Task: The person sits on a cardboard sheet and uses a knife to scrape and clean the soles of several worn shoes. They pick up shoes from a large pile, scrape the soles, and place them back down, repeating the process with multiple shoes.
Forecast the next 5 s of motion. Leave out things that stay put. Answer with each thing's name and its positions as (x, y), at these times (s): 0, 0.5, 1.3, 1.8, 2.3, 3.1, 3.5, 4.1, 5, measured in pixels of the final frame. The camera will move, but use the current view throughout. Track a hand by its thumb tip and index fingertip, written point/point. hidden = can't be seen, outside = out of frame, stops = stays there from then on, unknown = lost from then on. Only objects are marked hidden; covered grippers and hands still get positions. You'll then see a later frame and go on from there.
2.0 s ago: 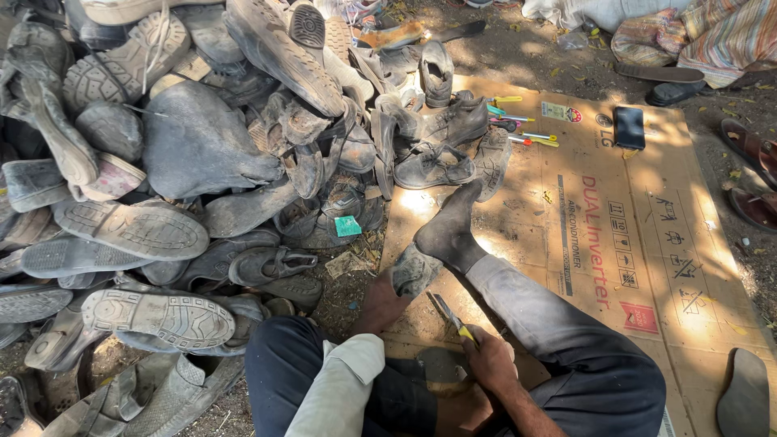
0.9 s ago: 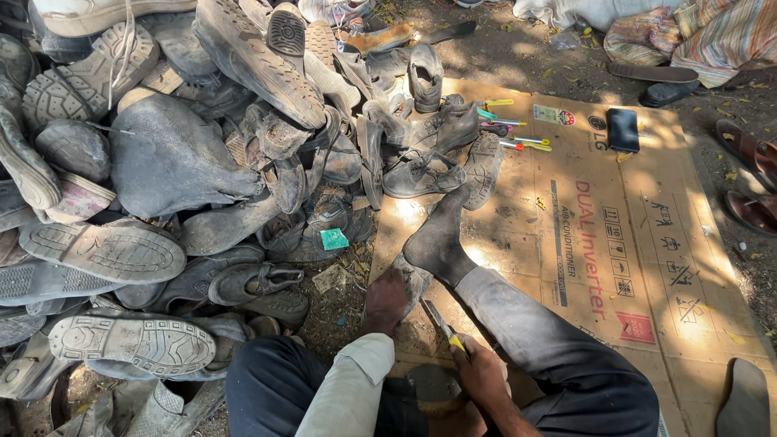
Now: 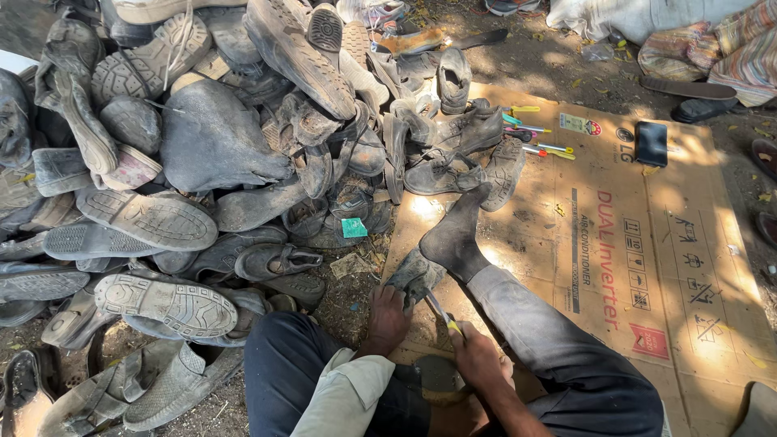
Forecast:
yellow-handled knife: (446, 317) (421, 297) (426, 315) (429, 326) (431, 347) (439, 351) (436, 344) (422, 350) (436, 372)
worn grey shoe with tan footbed: (413, 279) (412, 271) (414, 282) (414, 283) (425, 288) (431, 291) (436, 288) (439, 293) (426, 299)
left hand: (413, 302)/(404, 294) (413, 304)/(409, 293) (407, 289)/(401, 289) (413, 298)/(406, 297) (427, 306)/(422, 307) (439, 318)/(432, 312) (446, 319)/(444, 311) (433, 308)/(431, 303) (432, 355)/(432, 336)
right hand: (450, 328)/(454, 324) (430, 311)/(433, 308) (429, 342)/(432, 328) (435, 343)/(444, 350) (432, 356)/(436, 341) (437, 361)/(435, 360) (428, 340)/(418, 346) (414, 351)/(403, 358) (433, 378)/(428, 385)

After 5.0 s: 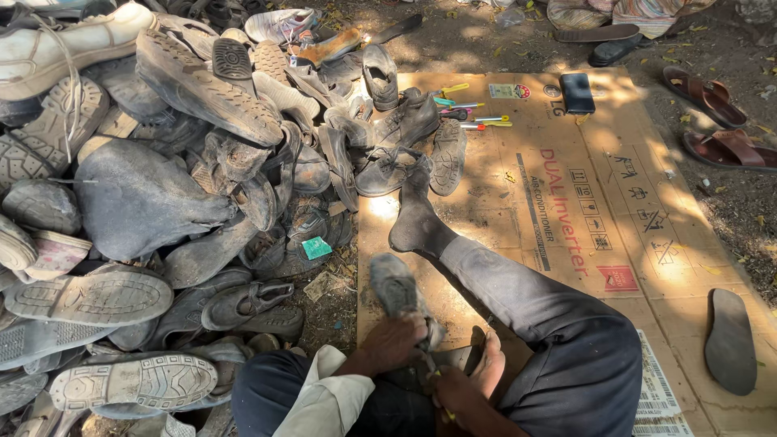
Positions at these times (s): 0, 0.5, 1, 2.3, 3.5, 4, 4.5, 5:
yellow-handled knife: (431, 367) (424, 325) (416, 337) (418, 307) (399, 333) (422, 317) (419, 327) (427, 342)
worn grey shoe with tan footbed: (402, 299) (378, 280) (375, 278) (372, 306) (377, 302) (392, 292) (391, 303) (391, 300)
left hand: (421, 352)/(418, 334) (419, 295)/(411, 291) (405, 280)/(397, 294) (400, 294)/(389, 288) (386, 280)/(383, 288) (404, 286)/(389, 274) (393, 288)/(385, 274) (389, 282)/(385, 287)
right hand: (429, 373)/(427, 382) (422, 330)/(428, 337) (412, 345)/(415, 345) (422, 311)/(428, 315) (395, 344)/(406, 361) (422, 320)/(430, 324) (420, 329)/(420, 323) (423, 346)/(430, 332)

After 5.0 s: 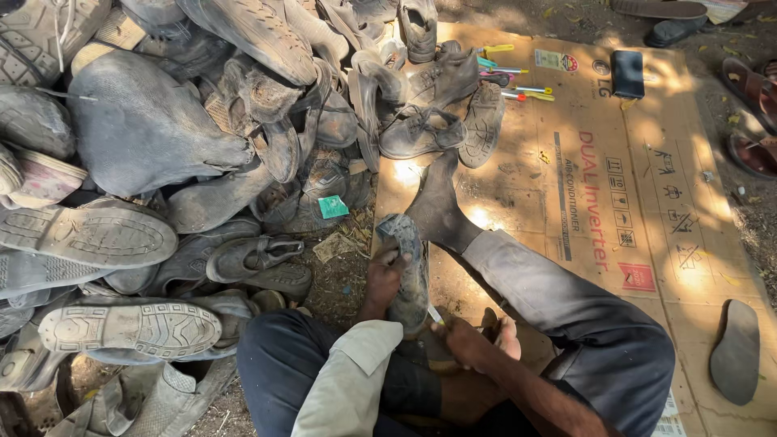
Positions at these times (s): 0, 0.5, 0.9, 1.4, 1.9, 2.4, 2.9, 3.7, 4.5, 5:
yellow-handled knife: (438, 320) (440, 334) (432, 340) (424, 341) (424, 339) (424, 336) hidden hidden hidden (460, 291)
worn grey shoe with tan footbed: (406, 273) (408, 271) (406, 269) (418, 275) (426, 269) (426, 281) (423, 295) stops
dark cut-off shoe upper: hidden hidden hidden hidden hidden (384, 263) (376, 256) (381, 260) (348, 286) (374, 268)
left hand: (406, 254)/(401, 260) (410, 258)/(408, 266) (405, 253)/(408, 263) (406, 271)/(398, 252) (423, 253)/(387, 245) (380, 284)/(361, 254) (399, 269)/(374, 255) (400, 273)/(387, 272) (362, 286)/(345, 285) (415, 285)/(377, 265)
right hand: (436, 325)/(442, 310) (437, 344)/(441, 352) (426, 343)/(430, 362) (413, 342)/(410, 358) (397, 331)/(406, 330) (426, 341)/(425, 330) (415, 265)/(415, 248) (426, 285)/(417, 263) (439, 325)/(439, 322) (472, 301)/(466, 305)

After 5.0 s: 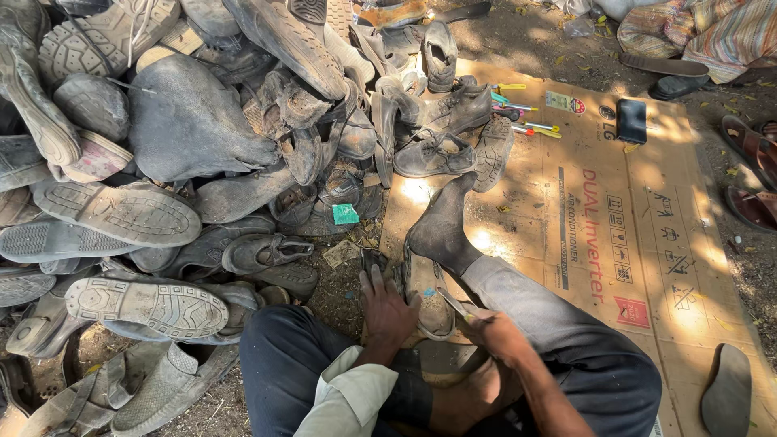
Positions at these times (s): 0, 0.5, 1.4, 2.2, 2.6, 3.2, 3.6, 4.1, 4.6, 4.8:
yellow-handled knife: (460, 310) (456, 303) (439, 311) (448, 310) (449, 302) (448, 306) (464, 297) (465, 291) stops
worn grey shoe with tan footbed: (431, 296) (431, 296) (431, 296) (409, 296) (129, 387) hidden hidden hidden hidden hidden
dark cut-off shoe upper: (381, 277) (391, 277) (354, 262) hidden hidden hidden hidden hidden hidden hidden
dark blue-grey worn shoe: (143, 334) (143, 334) (143, 334) (143, 334) (143, 336) (143, 340) (389, 281) (398, 277) (417, 275) (411, 282)
grey lace-up shoe with pale patterned sole: (147, 306) (147, 306) (147, 306) (147, 306) (147, 306) (131, 300) (185, 309) stops
left hand: (419, 297)/(385, 275) (415, 299)/(400, 281) (377, 278)/(362, 284) (407, 315)/(405, 322) outside (197, 295)/(124, 323) (377, 300)/(377, 281) (441, 305)/(414, 273) (438, 317)/(430, 279) (434, 292)/(426, 278)
right hand: (471, 320)/(465, 324) (465, 313)/(453, 307) (449, 338)/(453, 323) (454, 322)/(455, 314) (451, 314)/(453, 296) (452, 321)/(453, 301) (468, 313)/(470, 295) (471, 308)/(472, 298) (464, 303)/(464, 287) (462, 306)/(461, 293)

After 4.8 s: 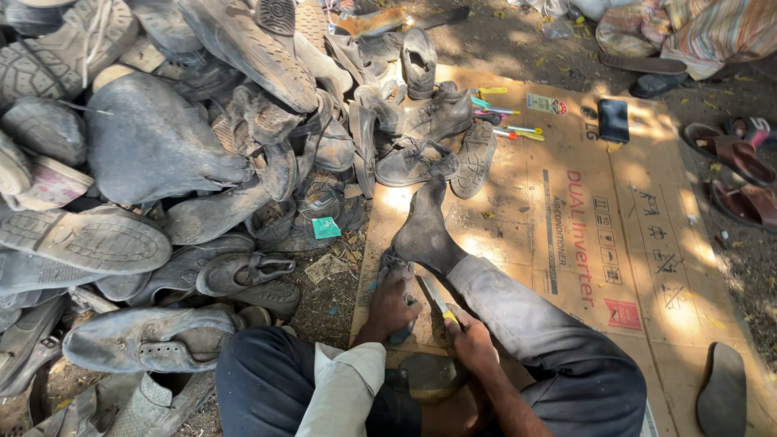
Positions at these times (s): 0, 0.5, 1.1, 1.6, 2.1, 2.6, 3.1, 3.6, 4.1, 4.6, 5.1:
yellow-handled knife: (443, 308) (420, 315) (407, 376) (417, 369) (436, 349) (422, 337) (419, 299) (427, 295) (426, 310) (415, 295) (395, 339)
dark blue-grey worn shoe: (396, 297) (397, 301) (403, 300) (409, 304) (376, 305) (377, 297) (370, 292) (389, 299) (382, 306) (385, 300) (378, 297)
left hand: (418, 308)/(409, 294) (411, 300)/(409, 288) (413, 293)/(411, 292) (420, 316)/(418, 296) (411, 293)/(401, 288) (402, 281)/(390, 278) (383, 269)/(375, 273) (401, 286)/(382, 274) (390, 282)/(388, 281) (377, 275)/(374, 280) (362, 272)/(362, 275)
right hand: (446, 322)/(446, 308) (426, 326)/(420, 318) (408, 375)/(414, 365) (419, 380)/(412, 379) (436, 359)/(437, 355) (423, 342)/(421, 329) (417, 303)/(414, 300) (431, 304)/(430, 301) (424, 315)/(426, 308) (415, 302)/(413, 297) (401, 338)/(402, 331)

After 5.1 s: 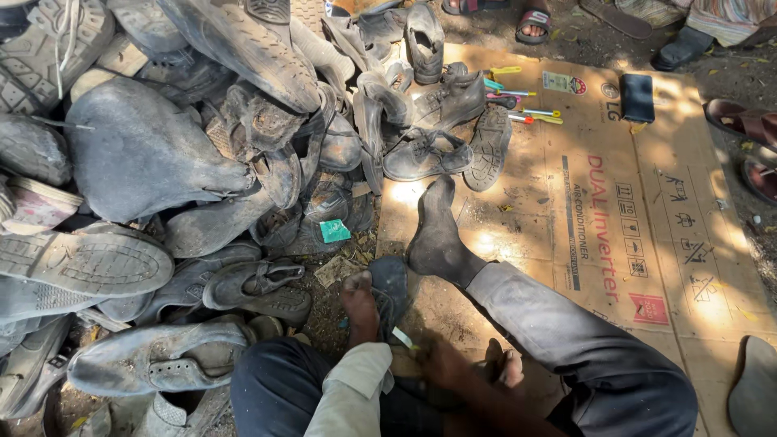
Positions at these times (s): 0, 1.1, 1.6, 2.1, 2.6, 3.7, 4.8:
yellow-handled knife: (408, 342) (431, 337) (425, 331) (424, 333) (413, 324) (426, 379) (426, 362)
dark blue-grey worn shoe: (387, 297) (391, 295) (391, 286) (392, 285) (384, 282) (409, 295) (419, 301)
thin dark shoe piece: hidden hidden hidden hidden hidden (393, 282) (355, 281)
left hand: (370, 274)/(370, 277) (387, 274)/(373, 267) (414, 325)/(390, 301) (413, 304)/(385, 302) (394, 297)/(381, 293) (396, 304)/(405, 298) (365, 301)/(349, 299)
right hand: (414, 342)/(414, 334) (431, 345)/(428, 339) (425, 339)/(422, 330) (425, 342)/(426, 325) (409, 329)/(410, 318) (423, 383)/(429, 381) (420, 366)/(430, 361)

